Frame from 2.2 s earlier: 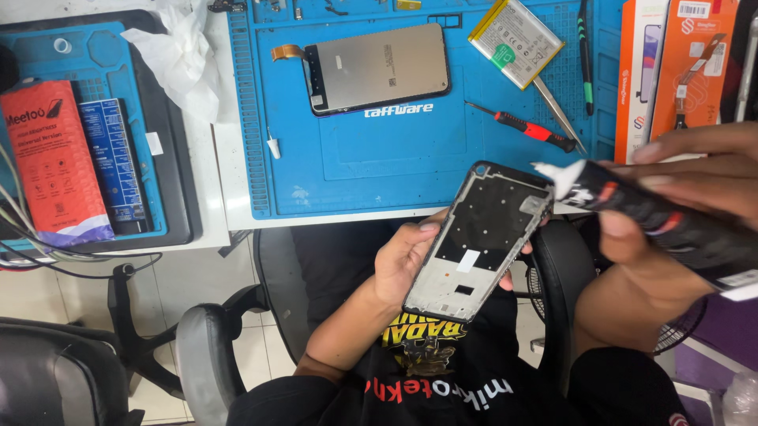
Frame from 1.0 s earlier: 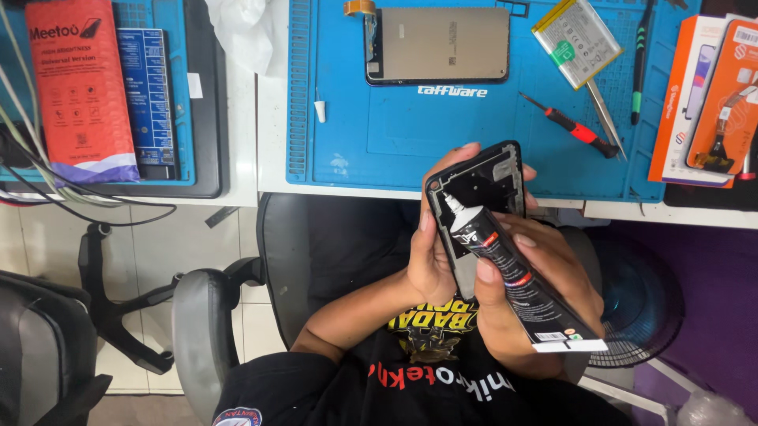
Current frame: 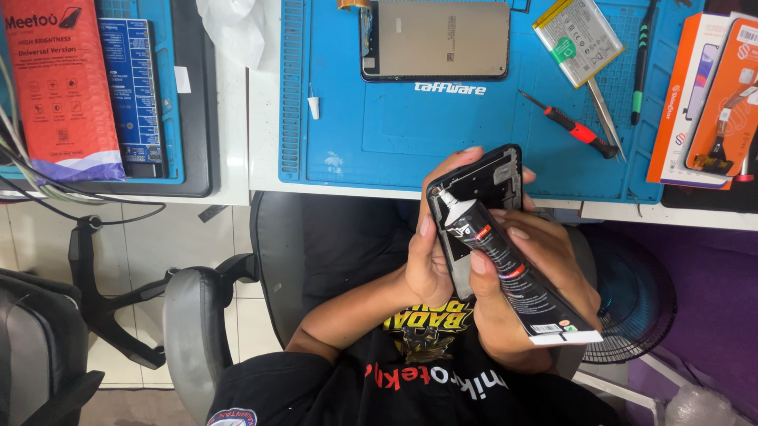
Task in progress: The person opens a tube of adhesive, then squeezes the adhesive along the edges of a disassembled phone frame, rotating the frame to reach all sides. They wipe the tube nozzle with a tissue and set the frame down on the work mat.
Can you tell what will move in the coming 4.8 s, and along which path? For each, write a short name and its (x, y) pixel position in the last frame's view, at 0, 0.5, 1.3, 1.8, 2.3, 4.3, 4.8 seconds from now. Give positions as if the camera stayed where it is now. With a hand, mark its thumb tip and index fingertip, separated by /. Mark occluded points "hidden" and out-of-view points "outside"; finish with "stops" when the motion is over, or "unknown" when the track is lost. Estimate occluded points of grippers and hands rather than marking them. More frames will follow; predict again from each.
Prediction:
disassembled phone frame: (478, 218) (479, 218) (481, 219) (479, 221) (477, 222) (473, 255) (513, 122)
black adhesive tube: (515, 275) (524, 271) (525, 273) (531, 268) (525, 271) hidden hidden
left hand: (424, 217)/(475, 156) (426, 216)/(476, 157) (425, 216)/(474, 160) (425, 215)/(474, 160) (423, 217)/(470, 161) (398, 220)/(467, 153) (483, 169)/(406, 42)
right hand: (473, 245)/(514, 225) (482, 243)/(524, 225) (486, 241)/(525, 225) stops

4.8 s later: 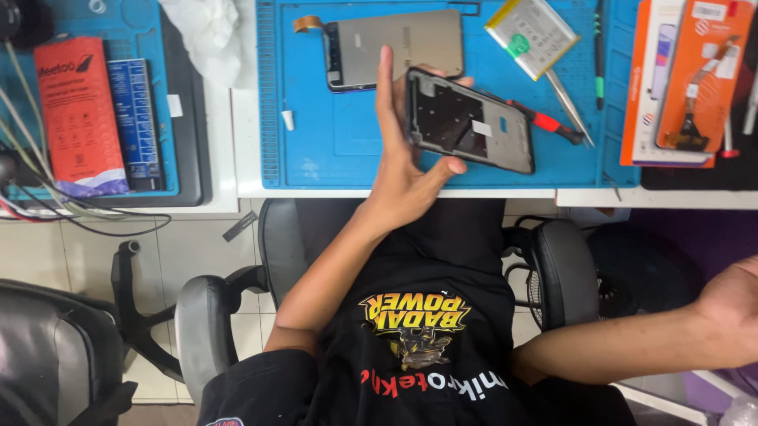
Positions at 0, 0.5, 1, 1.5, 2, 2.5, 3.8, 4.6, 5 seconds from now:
disassembled phone frame: (469, 121) (432, 149) stops
black adhesive tube: hidden hidden (705, 194) (630, 165) (522, 164) (520, 167) (535, 172) (594, 159) (548, 170)
small white tube cap with pin: (288, 120) (288, 120) (285, 119) (283, 118) (373, 233) (381, 246) (407, 236) (309, 134) (301, 136)
left hand: (468, 171)/(384, 61) (400, 187)/(366, 105) (379, 181)/(323, 91) (295, 117)/(291, 109) (439, 234)/(401, 207) (439, 236)/(401, 223) (444, 236)/(413, 216) (333, 136)/(323, 110) (454, 218)/(444, 176)

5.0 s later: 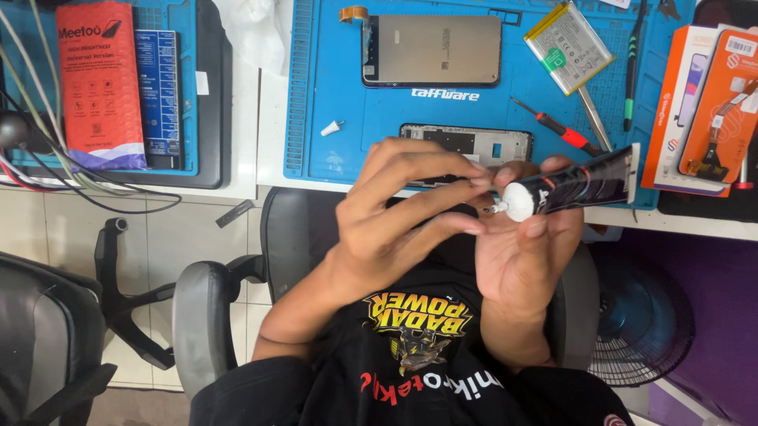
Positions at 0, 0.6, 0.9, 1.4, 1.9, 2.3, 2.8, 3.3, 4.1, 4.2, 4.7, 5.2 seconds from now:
black adhesive tube: (571, 187) (539, 189) (523, 183) (547, 168) (559, 173) (561, 179) (562, 184) (598, 176) (610, 145) (609, 144) (580, 146) (537, 140)
small white tube cap with pin: (330, 128) (330, 128) (330, 128) (330, 128) (330, 128) (330, 128) (330, 128) (330, 128) (330, 128) (330, 128) (322, 115) (342, 124)
left hand: (476, 227)/(473, 184) (431, 214)/(442, 190) (419, 192)/(417, 182) (264, 65)/(252, 86) (222, 107)/(217, 105) (217, 113)/(216, 111) (276, 110)/(278, 104) (270, 97)/(279, 87) (275, 86)/(265, 93) (265, 82)/(264, 88) (321, 117)/(283, 102) (355, 133)/(349, 114)
right hand: (535, 226)/(544, 169) (478, 202)/(508, 169) (454, 193)/(487, 168) (531, 200)/(523, 158) (543, 204)/(535, 171) (537, 211)/(537, 174) (527, 215)/(533, 180) (556, 211)/(571, 169) (577, 166)/(589, 128) (572, 166)/(587, 126) (540, 167)/(551, 127) (510, 168)/(514, 125)

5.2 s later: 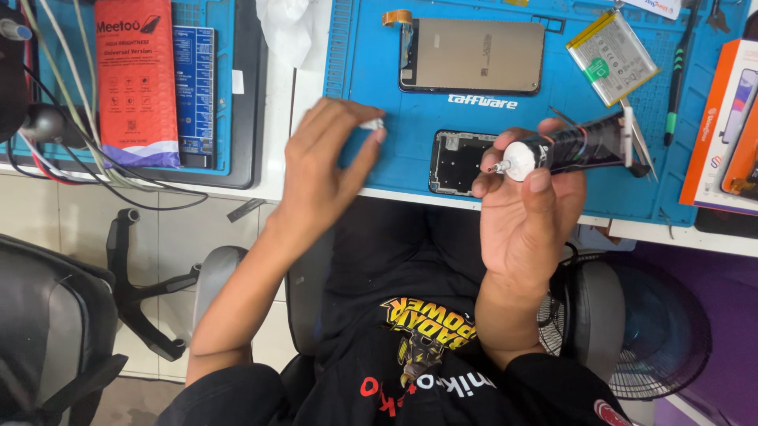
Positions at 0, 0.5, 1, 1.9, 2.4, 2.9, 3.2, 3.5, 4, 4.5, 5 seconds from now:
black adhesive tube: (568, 148) (549, 147) (547, 142) (554, 186) (579, 182) (576, 176) (564, 171) (563, 162) (557, 181) (557, 172) (561, 154)
small white tube cap with pin: (372, 124) (360, 113) (348, 101) stops
crumpled white tissue: (296, 30) (296, 30) outside (463, 176) (456, 170) (488, 199) (473, 209) (426, 176) (471, 204) (402, 146) outside
left hand: (380, 133)/(375, 114) (381, 120)/(374, 77) outside (443, 175)/(437, 161) (441, 167)/(450, 141) (456, 198)/(470, 172) (451, 186)/(455, 164) (406, 145)/(414, 114) (466, 206)/(459, 167) (365, 139)/(379, 115) (289, 13)/outside
right hand: (540, 176)/(543, 131) (526, 182)/(522, 134) (507, 168)/(515, 122) (484, 195)/(518, 157) (535, 196)/(543, 155) (517, 192)/(534, 154) (496, 185)/(525, 160) (534, 178)/(530, 142) (510, 211)/(522, 162) (506, 177)/(527, 141) (531, 163)/(529, 133)

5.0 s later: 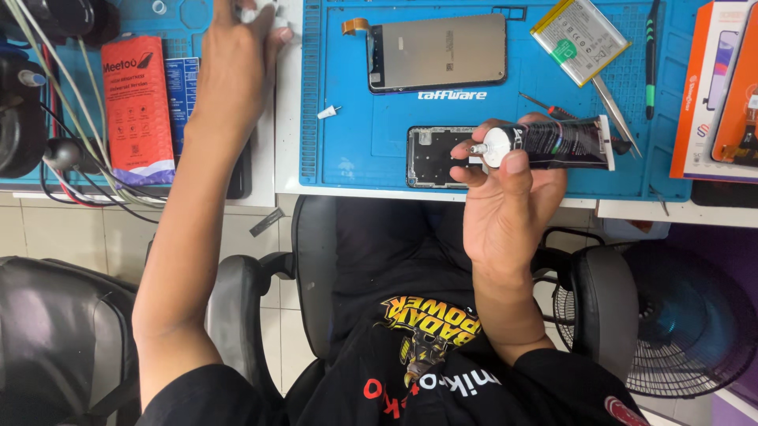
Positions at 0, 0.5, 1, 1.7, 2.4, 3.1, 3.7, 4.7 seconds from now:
black adhesive tube: (550, 143) (557, 144) (553, 144) (547, 145) (542, 145) (544, 171) (543, 187) (562, 200)
small white tube cap with pin: (327, 112) (327, 112) (327, 112) (327, 112) (327, 112) (418, 217) (421, 234) (419, 217)
crumpled white tissue: (263, 14) (272, 29) (270, 37) (266, 70) (263, 108) stops
left hand: (282, 38)/(267, 19) (259, 25)/(250, 25) (228, 38)/(216, 31) (209, 40)/(193, 42) (318, 122)/(301, 91) (424, 233)/(415, 217) (424, 265)/(431, 231) (421, 257)/(433, 224)
right hand: (517, 154)/(517, 125) (525, 156)/(528, 123) (518, 155)/(523, 125) (508, 159)/(514, 129) (511, 160)/(515, 126) (526, 212)/(519, 152) (526, 230)/(518, 169) (491, 244)/(522, 180)

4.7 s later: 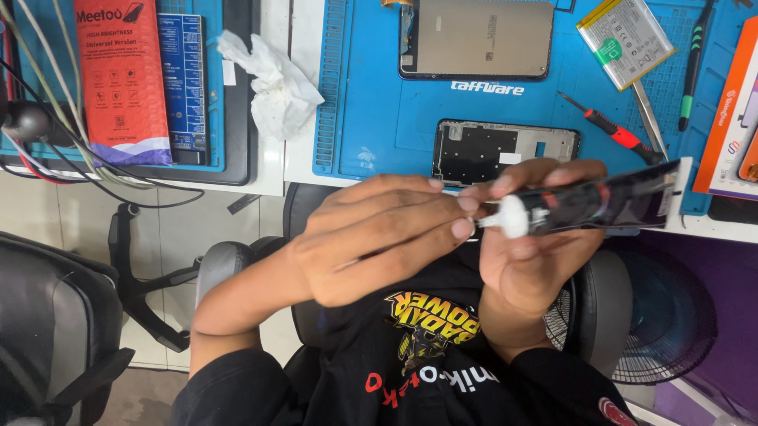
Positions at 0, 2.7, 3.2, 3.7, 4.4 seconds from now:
disassembled phone frame: (505, 151) (505, 151) (505, 151) (500, 160) (511, 167)
left hand: (443, 256)/(463, 223) (289, 40)/(294, 25) (403, 194)/(419, 89) (405, 193)/(411, 65) (380, 130)/(458, 37)

